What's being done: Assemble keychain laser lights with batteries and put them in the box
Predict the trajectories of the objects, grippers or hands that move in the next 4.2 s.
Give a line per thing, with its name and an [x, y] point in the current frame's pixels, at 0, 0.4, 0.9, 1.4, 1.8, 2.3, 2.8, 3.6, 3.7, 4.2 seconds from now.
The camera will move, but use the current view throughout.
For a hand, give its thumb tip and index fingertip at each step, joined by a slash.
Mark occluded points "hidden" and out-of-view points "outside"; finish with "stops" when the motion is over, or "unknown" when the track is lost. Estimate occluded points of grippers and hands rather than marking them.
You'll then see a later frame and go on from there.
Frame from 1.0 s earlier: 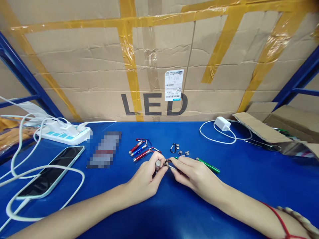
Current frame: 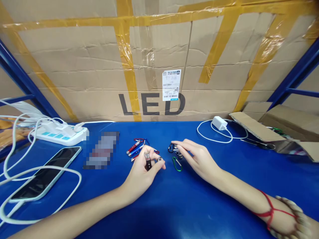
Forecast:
black laser light body: [148, 161] [149, 165] [154, 174] [159, 171] [163, 171] [165, 180] [161, 172] [164, 181] [164, 178] [162, 173]
end cap with black carabiner: [160, 160] [165, 169] [167, 175] [172, 165] [171, 171] [173, 178] [171, 172] [172, 178] [172, 176] [171, 173]
left hand: [164, 159]/[152, 160] [167, 163]/[153, 163] [176, 179]/[164, 173] [167, 170]/[167, 175] [166, 173]/[170, 175] [167, 181]/[172, 183] [167, 172]/[173, 175] [166, 180]/[167, 187] [165, 177]/[167, 185] [166, 173]/[176, 175]
right hand: [178, 148]/[170, 145] [171, 161]/[161, 156] [167, 172]/[166, 174] [173, 160]/[171, 161] [170, 170]/[171, 171] [169, 189]/[176, 181] [173, 174]/[171, 167] [168, 182]/[176, 185] [167, 181]/[177, 183] [168, 176]/[175, 173]

